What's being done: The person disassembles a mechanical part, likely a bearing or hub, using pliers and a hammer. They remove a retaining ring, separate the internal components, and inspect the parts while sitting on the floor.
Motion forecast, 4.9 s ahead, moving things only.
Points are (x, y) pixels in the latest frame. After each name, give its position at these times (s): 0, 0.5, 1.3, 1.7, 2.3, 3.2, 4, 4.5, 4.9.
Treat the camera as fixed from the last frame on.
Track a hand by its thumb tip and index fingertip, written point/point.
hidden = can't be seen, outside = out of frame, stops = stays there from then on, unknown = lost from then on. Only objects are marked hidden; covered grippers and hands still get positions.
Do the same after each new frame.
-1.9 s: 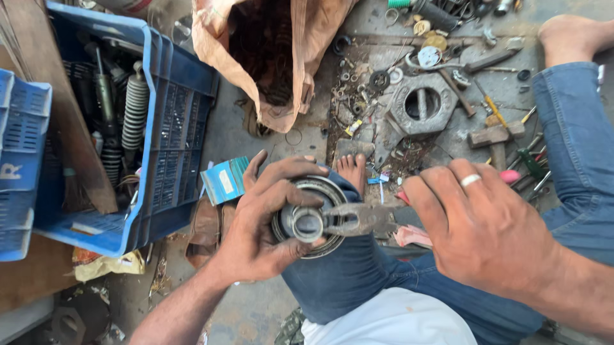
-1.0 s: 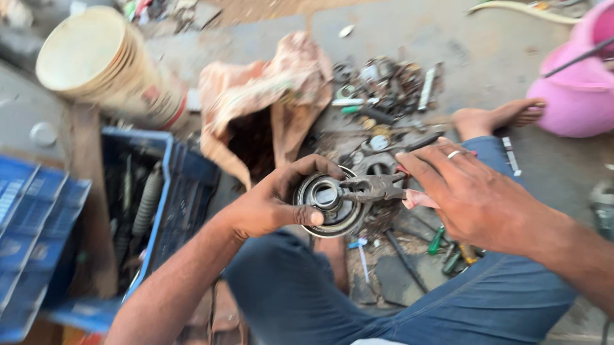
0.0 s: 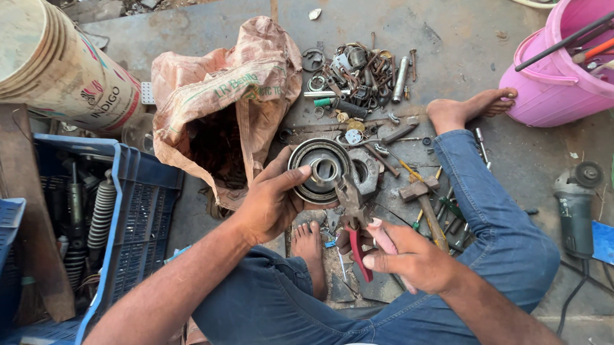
round metal cap with central tube: (319, 172) (319, 175) (309, 170) (257, 208) (210, 272) (219, 279) (229, 275) (235, 275) (240, 270)
pliers with red and pink handles: (365, 230) (366, 226) (357, 225) (353, 230) (318, 267) (315, 280) (307, 281) (309, 270) (313, 282)
left hand: (305, 166)/(315, 145) (310, 178)/(311, 143) (301, 177)/(297, 135) (259, 234)/(236, 166) (221, 291)/(209, 261) (224, 302)/(223, 268) (223, 305)/(231, 273) (236, 297)/(236, 270) (241, 293)/(242, 260)
right hand: (368, 261)/(346, 233) (373, 260)/(347, 232) (361, 261)/(341, 232) (361, 267)/(337, 242) (335, 299)/(309, 271) (326, 298)/(299, 268) (326, 294)/(291, 259) (315, 286)/(296, 249) (312, 295)/(303, 258)

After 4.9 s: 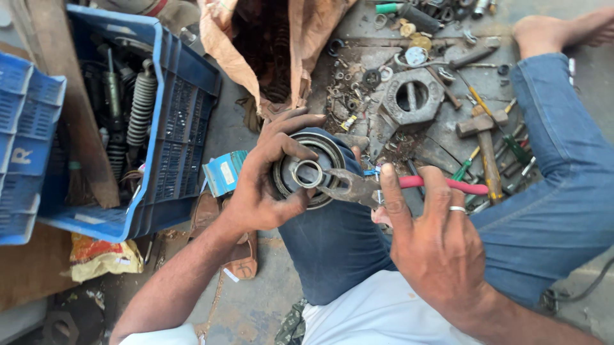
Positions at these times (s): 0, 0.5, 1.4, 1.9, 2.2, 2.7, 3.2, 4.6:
round metal cap with central tube: (308, 171) (309, 175) (309, 186) (312, 182) (313, 184) (309, 184) (345, 88) (363, 13)
pliers with red and pink handles: (388, 194) (387, 207) (394, 204) (394, 199) (392, 202) (389, 202) (438, 145) (410, 147)
left hand: (306, 194)/(312, 160) (305, 198)/(311, 166) (312, 207)/(318, 170) (309, 200)/(328, 170) (311, 199)/(327, 175) (302, 202)/(320, 174) (326, 74)/(346, 53) outside
right hand: (381, 208)/(386, 165) (377, 224)/(378, 178) (391, 219)/(385, 173) (386, 215)/(378, 165) (389, 221)/(382, 169) (385, 214)/(380, 170) (437, 172)/(430, 127) (401, 157)/(399, 153)

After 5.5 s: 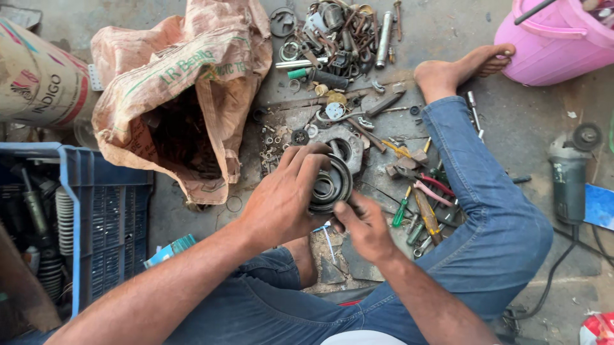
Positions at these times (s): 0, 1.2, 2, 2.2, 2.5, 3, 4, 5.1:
round metal cap with central tube: (325, 183) (403, 170) (373, 165) (381, 176) (366, 174) (381, 176) (375, 170) (343, 210)
left hand: (326, 221)/(327, 162) (328, 214)/(313, 183) (321, 206)/(302, 181) (323, 206)/(305, 180) (317, 206)/(298, 181) (316, 201)/(300, 179) (317, 203)/(303, 181) (329, 246)/(332, 175)
right hand: (339, 203)/(326, 202) (407, 184)/(399, 181) (386, 182)/(385, 188) (381, 184)/(379, 178) (389, 183)/(385, 177) (393, 178)/(384, 171) (383, 167)/(389, 168) (365, 188)/(335, 200)

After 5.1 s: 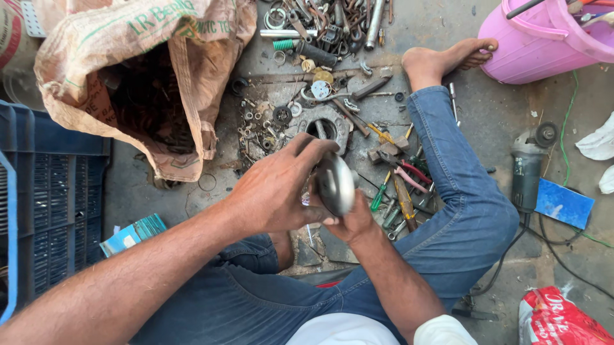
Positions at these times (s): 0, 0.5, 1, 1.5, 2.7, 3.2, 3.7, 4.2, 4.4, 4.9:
round metal cap with central tube: (334, 184) (326, 175) (324, 176) stops
left hand: (322, 219)/(330, 145) (309, 208)/(327, 134) (310, 202)/(328, 139) (312, 202)/(326, 145) (310, 216)/(331, 134) (307, 214)/(327, 136) (307, 215)/(328, 136) (309, 217)/(328, 137) (308, 217)/(326, 138) (305, 213)/(325, 138)
right hand: (353, 164)/(321, 174) (346, 178)/(340, 173) (342, 180)/(337, 174) (340, 179)/(336, 174) (351, 179)/(336, 173) (361, 178)/(339, 174) (360, 178)/(337, 173) (359, 177)/(338, 174) (356, 178)/(338, 177) (349, 181)/(337, 180)

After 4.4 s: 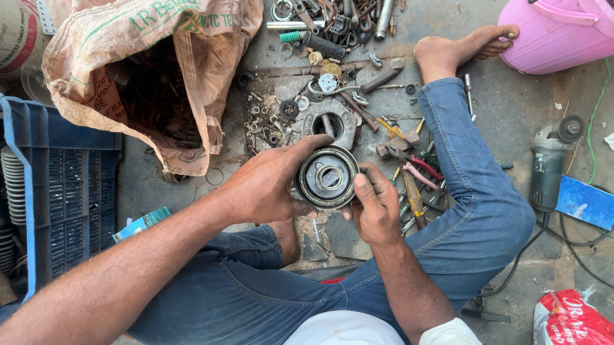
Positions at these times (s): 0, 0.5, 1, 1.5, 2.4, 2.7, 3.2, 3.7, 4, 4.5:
round metal cap with central tube: (328, 177) (326, 176) (322, 175) (350, 128) (337, 123) (338, 122) (337, 121) (344, 118) (342, 121) (341, 124)
left hand: (311, 214)/(329, 134) (308, 210)/(328, 135) (316, 211)/(324, 141) (323, 176)/(306, 113) (327, 175)/(317, 123) (328, 175)/(316, 123) (328, 173)/(317, 125) (328, 174)/(315, 126) (325, 172)/(315, 124) (325, 170)/(314, 122)
right hand: (362, 175)/(343, 174) (354, 179)/(342, 177) (346, 180)/(340, 171) (365, 137)/(367, 136) (336, 136)/(348, 132) (341, 136)/(352, 132) (340, 136)/(350, 134) (354, 130)/(350, 137) (357, 129)/(347, 135) (349, 133)/(342, 135)

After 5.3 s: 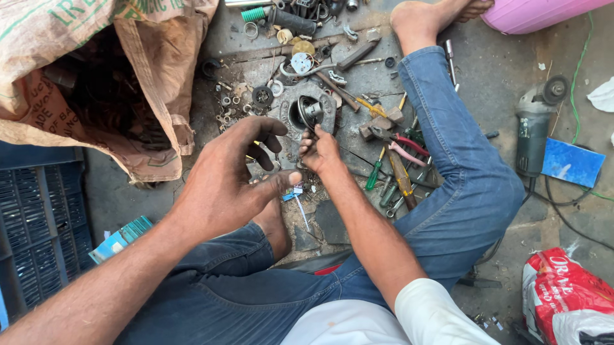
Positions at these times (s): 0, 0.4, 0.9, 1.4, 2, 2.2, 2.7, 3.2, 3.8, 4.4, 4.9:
pliers with red and pink handles: (401, 146) (401, 146) (401, 146) (401, 146) (399, 141) (402, 140) (388, 150) (385, 148) (352, 124) (358, 126) (339, 120)
left hand: (297, 181)/(281, 129) (299, 179)/(282, 129) (292, 140)/(272, 103) (324, 123)/(308, 85) (324, 129)/(306, 86) (324, 129)/(307, 86) (324, 132)/(306, 89) stops
right hand: (318, 126)/(309, 131) (322, 124)/(313, 128) (321, 124)/(314, 127) (337, 128)/(333, 134) (391, 152)/(406, 142) (393, 152)/(406, 146) (390, 142)/(397, 145) (385, 164)/(400, 150) (357, 148)/(369, 124) (358, 123)/(366, 106) (355, 145)/(365, 125)

